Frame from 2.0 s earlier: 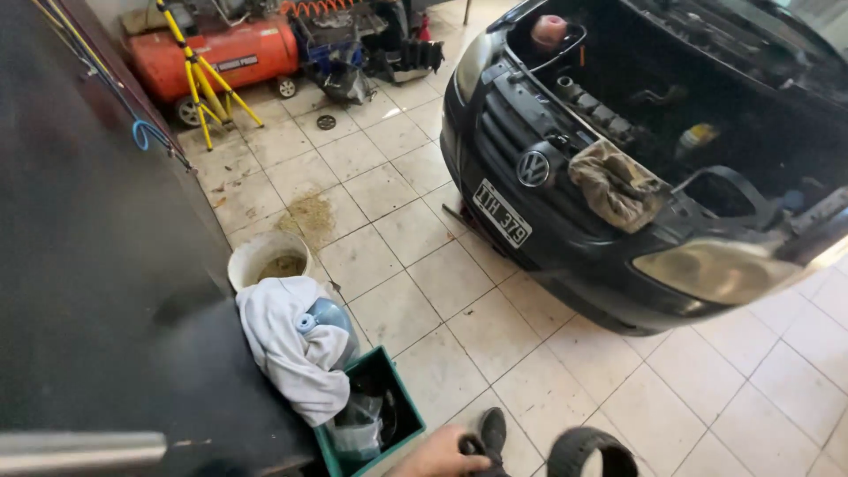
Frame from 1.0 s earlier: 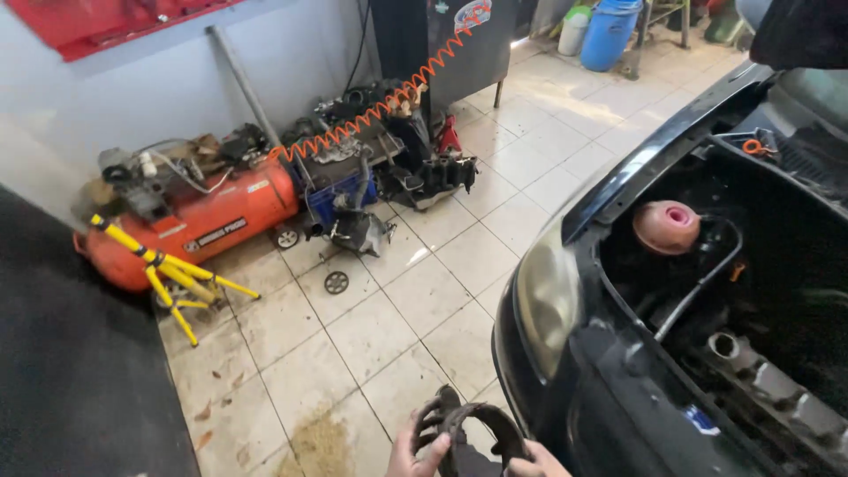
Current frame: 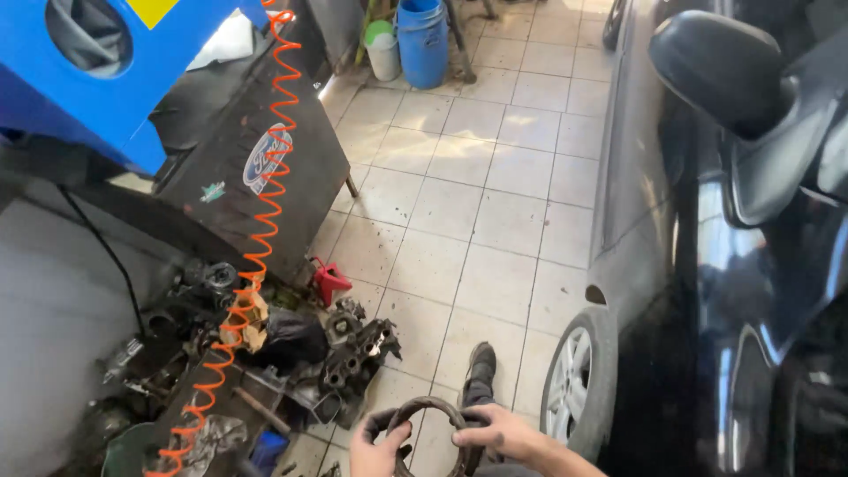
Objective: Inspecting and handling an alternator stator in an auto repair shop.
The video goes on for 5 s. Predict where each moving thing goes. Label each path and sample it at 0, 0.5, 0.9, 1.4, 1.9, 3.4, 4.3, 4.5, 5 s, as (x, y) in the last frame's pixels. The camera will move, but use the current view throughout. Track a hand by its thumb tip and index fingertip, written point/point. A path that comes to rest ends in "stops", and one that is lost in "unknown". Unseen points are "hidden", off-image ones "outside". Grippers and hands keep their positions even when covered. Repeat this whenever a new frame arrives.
dark ring-shaped alternator stator: (429, 440) (436, 180) (503, 54) outside outside outside outside outside outside
left hand: (404, 435)/(396, 423) (415, 193)/(411, 197) (484, 19)/(483, 28) outside outside outside outside outside outside
right hand: (457, 442)/(455, 438) (465, 134)/(458, 149) (535, 58)/(524, 67) outside outside outside outside outside outside

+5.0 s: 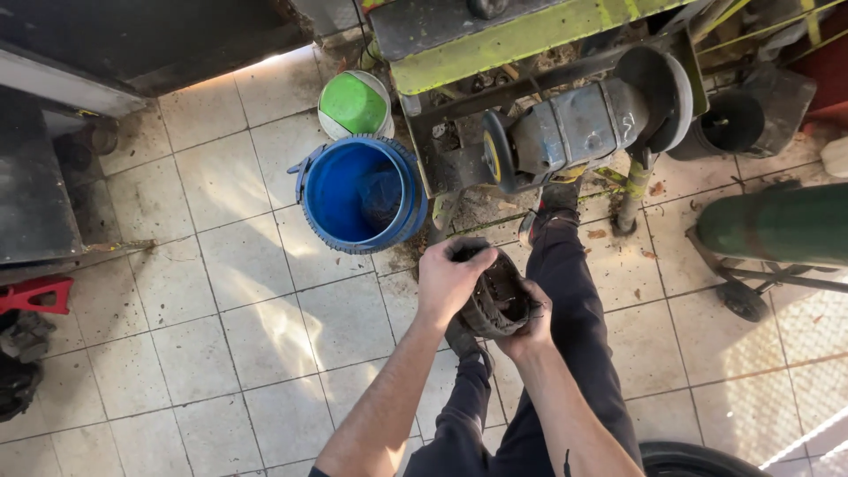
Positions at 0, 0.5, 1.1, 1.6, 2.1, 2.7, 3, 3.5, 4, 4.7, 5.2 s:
dark ring-shaped alternator stator: (492, 291) (490, 258) (488, 261) (484, 255) (490, 243) (487, 242) (487, 241) (488, 241) (489, 240) (503, 259) (521, 245)
left hand: (496, 258)/(486, 249) (491, 218)/(489, 220) (480, 211)/(474, 223) (472, 207)/(466, 222) (481, 196)/(472, 210) (479, 195)/(471, 208) (481, 194)/(472, 206) (483, 192)/(475, 203) (483, 193)/(476, 206) (461, 213)/(482, 239) (507, 236)/(496, 231)
right hand: (518, 270)/(508, 276) (520, 255)/(512, 254) (523, 243)/(517, 241) (491, 218)/(498, 218) (496, 213)/(504, 210) (497, 216)/(504, 210) (496, 217)/(503, 209) (496, 218)/(504, 209) (495, 221)/(502, 210) (527, 229)/(525, 239) (522, 223)/(539, 219)

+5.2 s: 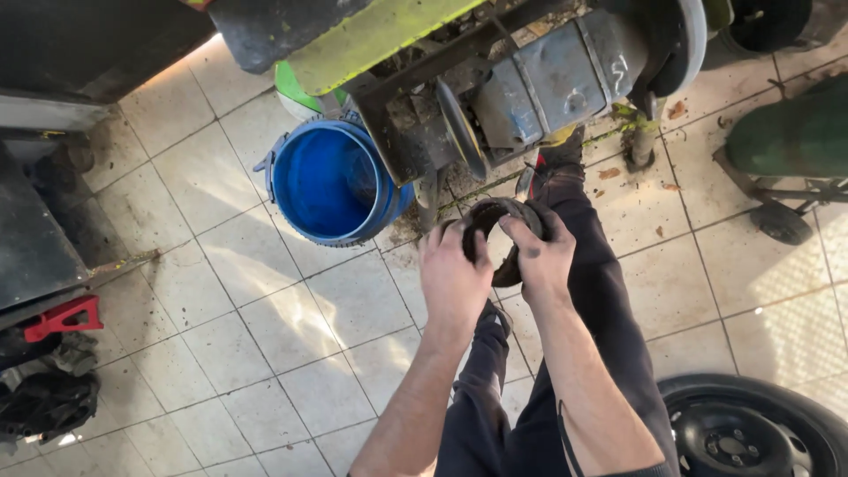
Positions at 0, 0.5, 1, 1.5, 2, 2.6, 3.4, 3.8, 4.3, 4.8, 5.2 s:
dark ring-shaped alternator stator: (502, 241) (498, 235) (493, 240) (505, 228) (507, 229) (506, 238) (466, 244) (459, 231) (461, 231) (464, 237) (463, 245)
left hand: (483, 235)/(472, 228) (487, 207)/(481, 206) (459, 198)/(471, 200) (459, 202)/(471, 200) (462, 200)/(474, 195) (463, 203)/(473, 202) (451, 225)/(444, 199) (449, 216)/(441, 189) (448, 214)/(443, 188) (447, 219)/(445, 194) (444, 228)/(442, 214)
right hand: (500, 215)/(523, 204) (508, 204)/(525, 204) (512, 195)/(524, 209) (524, 172)/(531, 190) (532, 172)/(542, 194) (536, 187)/(540, 204) (482, 209)/(492, 200) (478, 197)/(484, 187) (480, 198)/(486, 185) (479, 202)/(485, 192) (486, 200)/(489, 198)

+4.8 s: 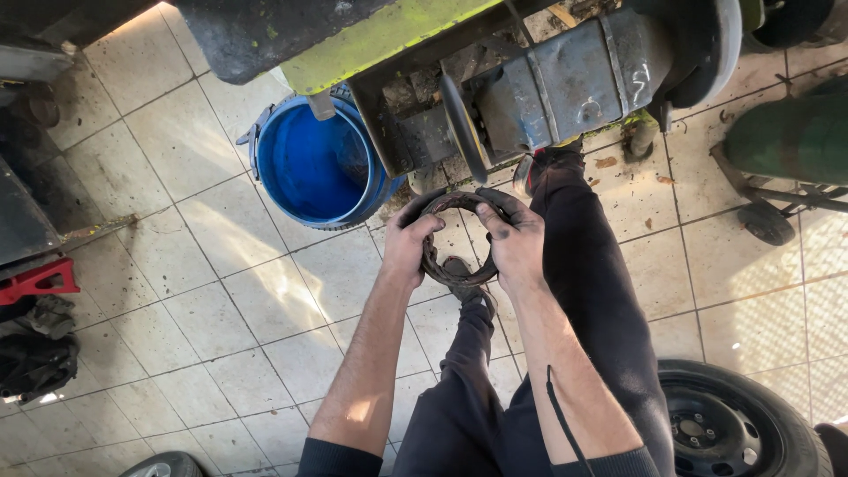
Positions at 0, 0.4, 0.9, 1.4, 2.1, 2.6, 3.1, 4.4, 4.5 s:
dark ring-shaped alternator stator: (458, 240) (457, 247) (456, 237) (455, 241) (461, 246) (460, 244) (460, 252) (469, 254) (469, 253)
left hand: (443, 222)/(442, 194) (438, 227)/(436, 211) (436, 219)/(440, 203) (434, 224)/(443, 210) (441, 221)/(457, 218) (441, 215)/(449, 217) (434, 231)/(447, 224) (448, 239)/(446, 210) (448, 238)/(445, 210)
right hand: (477, 205)/(483, 194) (483, 204)/(486, 201) (485, 194)/(489, 195) (481, 199)/(484, 199) (492, 198)/(499, 202) (493, 192)/(500, 200) (480, 202)/(488, 197) stops

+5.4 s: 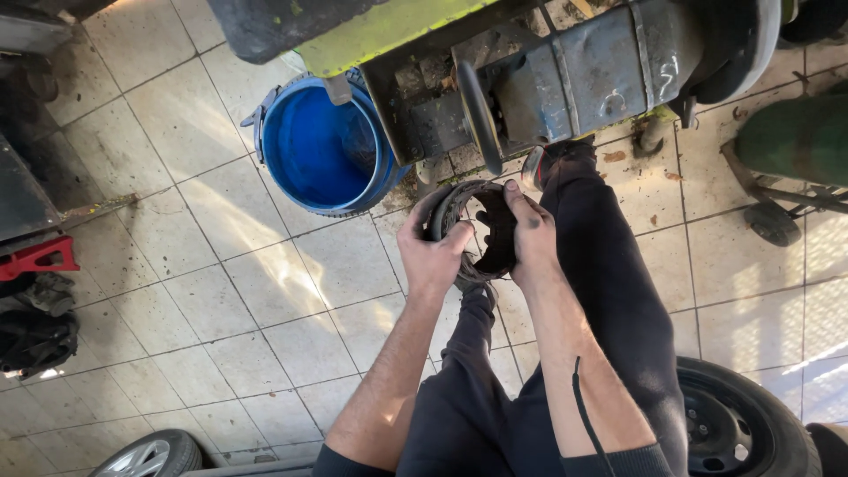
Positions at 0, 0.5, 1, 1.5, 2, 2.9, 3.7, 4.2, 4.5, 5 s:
left hand: (467, 229)/(449, 191) (462, 233)/(446, 197) (480, 214)/(482, 182) (483, 196)/(487, 182) (486, 197)/(489, 180) (490, 192)/(486, 177) (482, 201)/(479, 186) (487, 187)/(486, 176) (477, 182)/(475, 172) (473, 184)/(475, 170)
right hand: (510, 181)/(501, 197) (511, 186)/(502, 203) (518, 189)/(507, 201) (518, 181)/(508, 194) (517, 180)/(509, 191) (520, 190)/(509, 202) (516, 193)/(508, 206) (519, 187)/(510, 200) (525, 187)/(517, 205) (525, 185)/(517, 203)

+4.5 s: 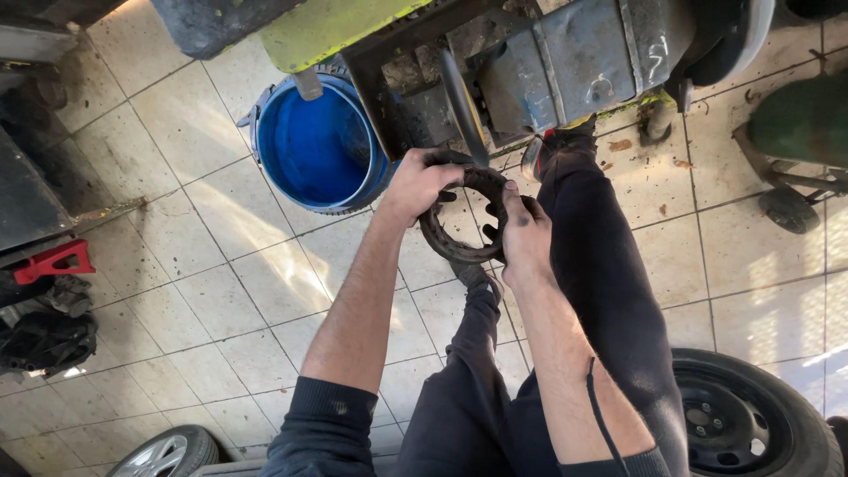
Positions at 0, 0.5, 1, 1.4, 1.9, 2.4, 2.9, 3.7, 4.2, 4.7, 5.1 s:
dark ring-shaped alternator stator: (465, 215) (466, 213) (465, 216) (489, 210) (506, 209) (511, 210) (514, 210) (456, 250) (454, 223) stops
left hand: (464, 174)/(463, 164) (460, 177)/(463, 163) (457, 185)/(461, 165) (467, 188)/(469, 165) (475, 190)/(478, 165) (482, 191)/(484, 168) (486, 192)/(488, 169) (403, 218)/(431, 223) (419, 163)/(419, 200) (417, 163)/(413, 198) (416, 170)/(412, 198)
right hand: (515, 179)/(510, 197) (515, 177)/(509, 195) (511, 181)/(510, 199) (508, 177)/(529, 183) (517, 174)/(543, 180) (526, 170)/(548, 177) (531, 172)/(554, 177) (508, 219)/(505, 222) (498, 198)/(493, 179) (491, 198)/(491, 191) (490, 195)/(489, 193)

